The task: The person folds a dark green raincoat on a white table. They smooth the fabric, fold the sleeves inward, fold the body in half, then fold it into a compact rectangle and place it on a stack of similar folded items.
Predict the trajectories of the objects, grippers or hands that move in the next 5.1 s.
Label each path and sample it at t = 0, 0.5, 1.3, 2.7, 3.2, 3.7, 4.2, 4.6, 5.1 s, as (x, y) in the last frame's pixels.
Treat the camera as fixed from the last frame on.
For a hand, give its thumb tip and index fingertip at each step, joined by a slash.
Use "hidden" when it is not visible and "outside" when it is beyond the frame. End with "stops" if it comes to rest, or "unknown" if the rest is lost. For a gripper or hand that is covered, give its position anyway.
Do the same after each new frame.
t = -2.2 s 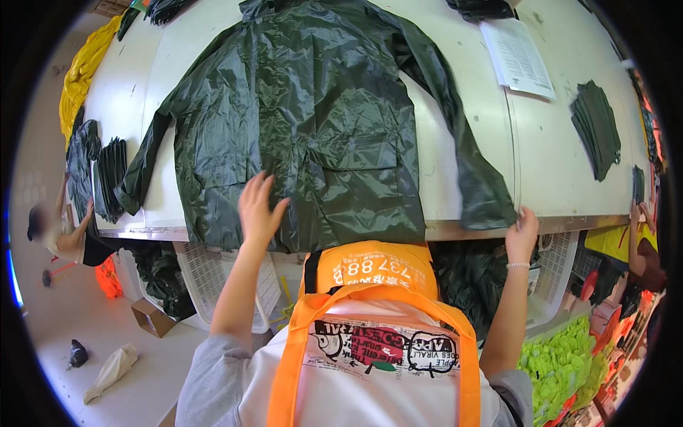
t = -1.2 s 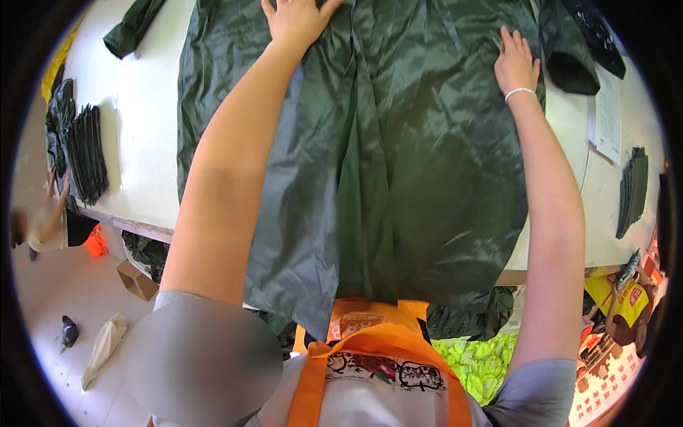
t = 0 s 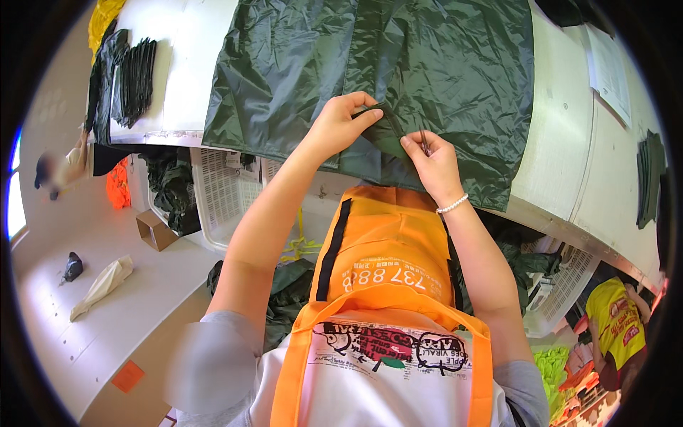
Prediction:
dark green raincoat: (374, 75) (355, 89) (285, 81) (279, 79) (342, 49) (364, 34) (363, 49) (338, 20) (364, 138)
small thread snips: (425, 142) (568, 97) (296, 166) (285, 165) (456, 114) (409, 243) (601, 134) stops
left hand: (376, 113)/(374, 111) (318, 162)/(323, 171) (291, 153)/(302, 156) (291, 155)/(300, 155) (307, 201)/(303, 200) (391, 54)/(384, 25) (331, 142)/(327, 113) (454, 17)/(439, 19) (134, 342)/(156, 321)
right hand: (403, 140)/(404, 144) (544, 77)/(543, 80) (310, 174)/(317, 160) (305, 168)/(309, 156) (449, 110)/(480, 96) (407, 238)/(412, 227) (598, 135)/(603, 138) (480, 63)/(473, 63) (497, 155)/(496, 147)

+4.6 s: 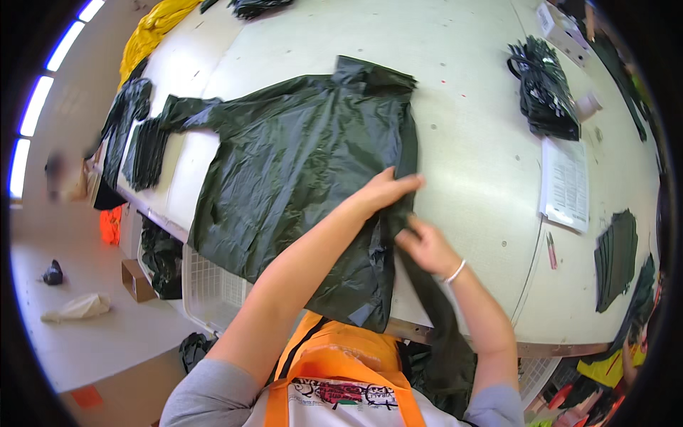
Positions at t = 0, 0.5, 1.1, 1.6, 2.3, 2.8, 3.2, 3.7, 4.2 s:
dark green raincoat: (304, 187) (302, 301) outside (200, 196) (248, 185) (258, 176) (259, 175) (306, 189) (317, 205)
left hand: (399, 183)/(392, 178) (170, 394)/(179, 387) (190, 355)/(193, 356) (155, 258)/(163, 251) (171, 184)/(159, 181) (199, 146)/(188, 136) (195, 176)/(186, 160) (169, 220)/(170, 223) (166, 229)/(161, 237)
right hand: (410, 232)/(408, 227) (425, 297)/(428, 289) outside (182, 58)/(183, 36) (351, 177)/(360, 152) (344, 189)/(352, 163) (318, 218)/(332, 193) (458, 332)/(461, 340) (449, 342)/(455, 353)

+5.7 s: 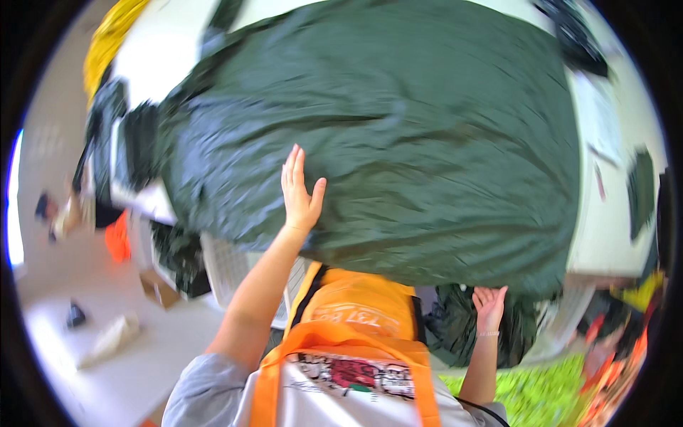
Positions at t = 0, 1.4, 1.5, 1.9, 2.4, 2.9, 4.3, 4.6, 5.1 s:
dark green raincoat: (379, 144) (282, 106) (291, 106) (287, 113) (271, 117) (293, 129) (317, 105) (333, 103) (326, 88)
left hand: (316, 183)/(295, 156) (167, 175)/(160, 168) (178, 178)/(171, 173) (179, 178)/(176, 178) (184, 177)/(174, 185) (186, 181)/(179, 188) (256, 137)/(248, 110) (244, 150)/(235, 118) (213, 73)/(188, 70)
right hand: (507, 286)/(495, 282) (466, 125)/(469, 107) (440, 152)/(442, 121) (353, 175)/(361, 180) (348, 169)/(356, 171) (285, 246)/(293, 246) (465, 135)/(471, 146) (409, 136)/(410, 104) (443, 19)/(429, 4)

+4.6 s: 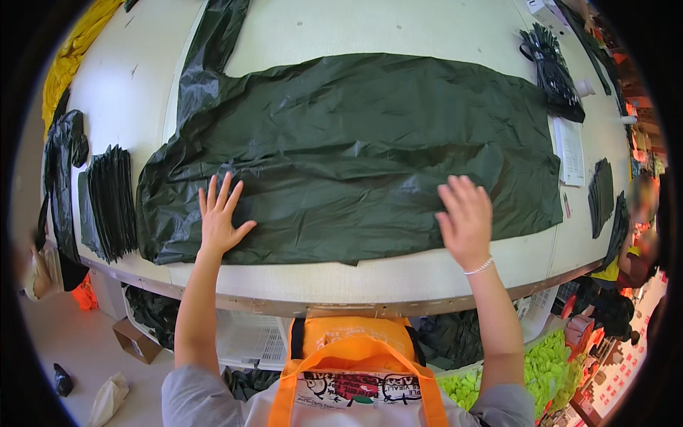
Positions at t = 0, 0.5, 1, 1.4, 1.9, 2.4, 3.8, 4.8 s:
dark green raincoat: (352, 165) (346, 149) (389, 152) (402, 197) (360, 230) (315, 235) (343, 238) (381, 229)
left hand: (253, 219)/(239, 181) (199, 118)/(165, 111) (147, 154)/(137, 153) (198, 242)/(191, 237) (228, 270)/(218, 260) (236, 276)/(222, 253) (167, 203)/(169, 198) (243, 196)/(218, 178)
right hand: (444, 211)/(449, 184) (454, 75)/(442, 58) (540, 134)/(533, 112) (513, 232)/(514, 213) (468, 223)/(466, 202) (248, 97)/(257, 97) unknown

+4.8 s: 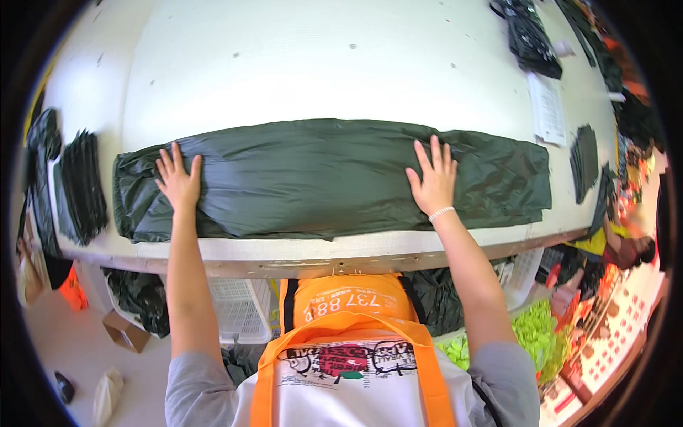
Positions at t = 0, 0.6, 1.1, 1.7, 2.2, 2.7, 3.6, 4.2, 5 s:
dark green raincoat: (331, 178) (378, 162) (421, 167) (444, 176) (392, 167) (336, 147) (189, 186) (219, 161) (186, 180)
left hand: (196, 158)/(173, 144) (380, 177)/(377, 135) (362, 175)/(362, 135) (355, 180)/(355, 138) (374, 176)/(371, 136) (390, 171)/(382, 132) (289, 150)/(319, 135) (297, 175)/(311, 160) (185, 233)/(195, 231)
right hand: (410, 168)/(418, 143) (506, 194)/(511, 208) (507, 201)/(526, 204) (503, 188)/(523, 184) (472, 224)/(462, 224) (490, 189)/(477, 184) (128, 201)/(128, 151) (314, 96)/(339, 105) (218, 148)/(215, 135)

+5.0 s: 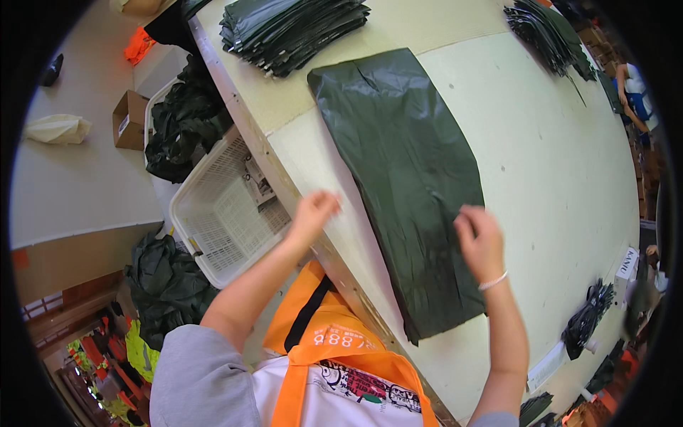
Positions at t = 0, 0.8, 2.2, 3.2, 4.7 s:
dark green raincoat: (406, 187) (403, 148) (419, 174) (412, 174) (414, 180)
left hand: (342, 199)/(341, 203) (340, 87)/(347, 93) (343, 116)/(352, 122) (335, 118)/(333, 116) (352, 132)/(353, 125)
right hand: (458, 218)/(463, 207) (426, 90)/(426, 96) (438, 92)/(444, 105) (452, 118)/(461, 133) (443, 91)/(452, 98)

